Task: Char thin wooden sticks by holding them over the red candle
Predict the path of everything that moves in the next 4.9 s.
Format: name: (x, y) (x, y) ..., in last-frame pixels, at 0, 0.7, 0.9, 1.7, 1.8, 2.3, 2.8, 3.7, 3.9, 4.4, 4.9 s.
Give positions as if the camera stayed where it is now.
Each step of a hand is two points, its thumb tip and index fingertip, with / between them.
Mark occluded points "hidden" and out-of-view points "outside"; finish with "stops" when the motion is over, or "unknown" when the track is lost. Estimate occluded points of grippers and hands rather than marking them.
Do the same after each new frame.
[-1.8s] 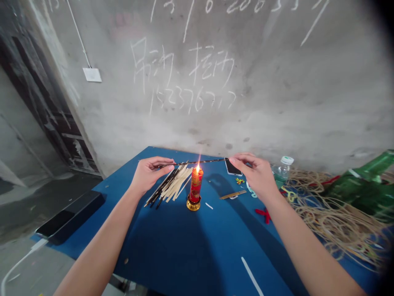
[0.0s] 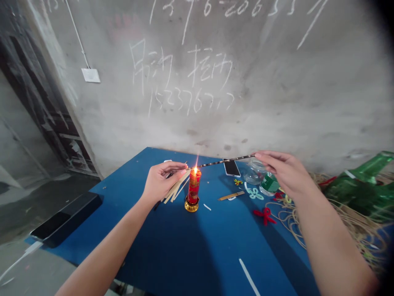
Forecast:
charred striped wooden stick: (222, 161) (221, 161) (222, 161) (227, 163) (227, 163) (218, 161) (201, 160) (143, 186) (147, 192) (151, 192) hidden
left hand: (185, 173)/(186, 168) (185, 170)/(186, 165) (185, 169)/(186, 165) (187, 172)/(189, 167) (188, 172)/(189, 167) (179, 167)/(179, 164) (167, 161)/(166, 158) (133, 188)/(132, 189) (139, 195)/(139, 197) (129, 181)/(134, 176) (145, 199)/(148, 191)
right hand: (255, 155)/(254, 154) (256, 158)/(254, 154) (257, 159)/(255, 154) (263, 160)/(263, 156) (264, 160)/(264, 156) (255, 159)/(254, 156) (240, 160)/(237, 159) (230, 165)/(226, 164) (229, 166)/(225, 166) (227, 169)/(225, 167) (227, 170)/(225, 168)

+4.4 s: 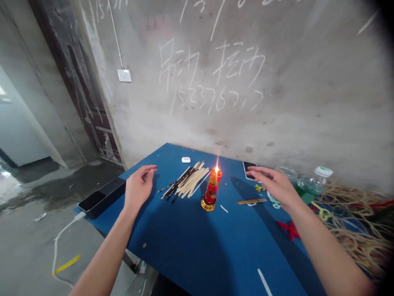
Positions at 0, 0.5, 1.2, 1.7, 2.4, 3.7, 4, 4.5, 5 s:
partly charred wooden stick: hidden (175, 183) (205, 164) (243, 177) (239, 172) (242, 175) (241, 174) (235, 171) (229, 172)
left hand: (154, 171)/(157, 168) (165, 190)/(168, 183) (173, 170)/(176, 167) (219, 176)/(222, 168) (213, 164)/(215, 164) (196, 158)/(198, 158) stops
right hand: (252, 171)/(248, 169) (251, 172)/(247, 170) (273, 168)/(270, 152) (253, 183)/(245, 182) (251, 176)/(243, 177) (251, 178)/(245, 179) (249, 177)/(243, 178) (245, 175)/(238, 176) (239, 176)/(234, 178)

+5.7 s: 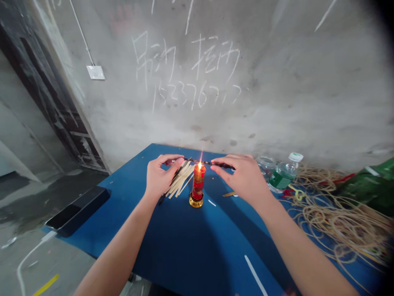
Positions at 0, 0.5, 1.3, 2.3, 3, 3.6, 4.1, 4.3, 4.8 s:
partly charred wooden stick: (201, 162) (197, 164) (202, 163) (232, 165) (232, 164) (210, 173) (212, 172) stops
left hand: (182, 160)/(183, 158) (180, 161)/(179, 162) (180, 162)/(182, 162) (172, 155)/(175, 158) (157, 149)/(173, 151) (184, 172)/(183, 167) (173, 162)/(169, 158) (165, 155)/(163, 151) (161, 156)/(165, 154)
right hand: (214, 166)/(212, 165) (215, 166)/(211, 168) (218, 166)/(214, 166) (238, 167)/(235, 167) (239, 166)/(236, 168) (220, 176)/(216, 176) (232, 180)/(227, 175) (234, 172)/(230, 171) (230, 170)/(226, 168)

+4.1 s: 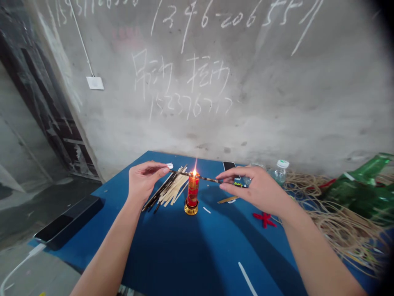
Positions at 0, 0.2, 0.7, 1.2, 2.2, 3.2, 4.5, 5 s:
partly charred wooden stick: (204, 178) (206, 177) (205, 176) (195, 174) (180, 167) (165, 169) (161, 169) (168, 171)
left hand: (169, 169)/(165, 166) (161, 163)/(160, 159) (158, 164)/(162, 162) (178, 179)/(180, 172) (161, 170)/(161, 167) (150, 171)/(147, 168) (149, 172)/(146, 169) (154, 173)/(152, 171)
right hand: (223, 186)/(218, 181) (224, 179)/(221, 178) (221, 177)/(217, 175) (216, 177)/(211, 174) (219, 172)/(214, 169) stops

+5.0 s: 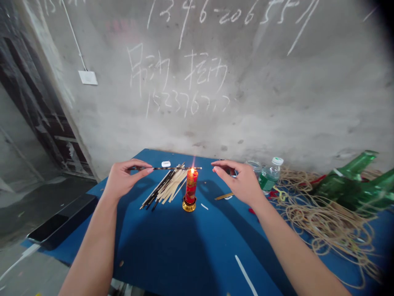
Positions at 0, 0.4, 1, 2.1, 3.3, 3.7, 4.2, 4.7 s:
partly charred wooden stick: (166, 169) (167, 168) (174, 168) (151, 180) hidden hidden hidden hidden
pale flat wooden stick: hidden hidden hidden hidden hidden (175, 183) (187, 142) (212, 156)
left hand: (152, 171)/(150, 168) (152, 170)/(151, 169) (158, 170)/(157, 169) (148, 180)/(145, 182) (172, 198)/(174, 195) (165, 193)/(169, 192) (163, 149)/(164, 146) (173, 158)/(175, 156)
right hand: (219, 168)/(213, 167) (219, 168)/(214, 167) (220, 168)/(214, 167) (244, 154)/(239, 153) (246, 154)/(242, 153) (245, 153)/(241, 154) (240, 154)/(249, 132) (240, 154)/(234, 156)

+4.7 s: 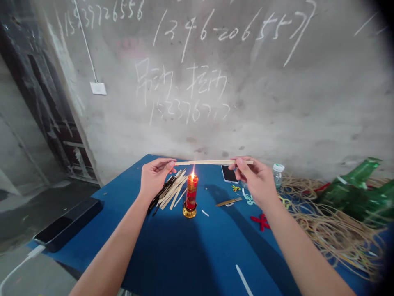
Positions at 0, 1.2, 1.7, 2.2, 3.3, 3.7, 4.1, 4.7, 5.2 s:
pale flat wooden stick: (211, 162) (220, 180) (226, 180) (228, 180) (227, 181) (229, 182) stops
left hand: (174, 163)/(176, 162) (183, 169)/(182, 168) (186, 172)/(187, 170) (185, 172)/(187, 170) (171, 166)/(174, 167) (184, 184)/(186, 184) (184, 187)/(187, 186) (182, 199)/(189, 190) (182, 217)/(191, 202)
right hand: (238, 160)/(232, 162) (241, 188)/(244, 180) (250, 184)/(250, 183) (255, 183)/(255, 184) stops

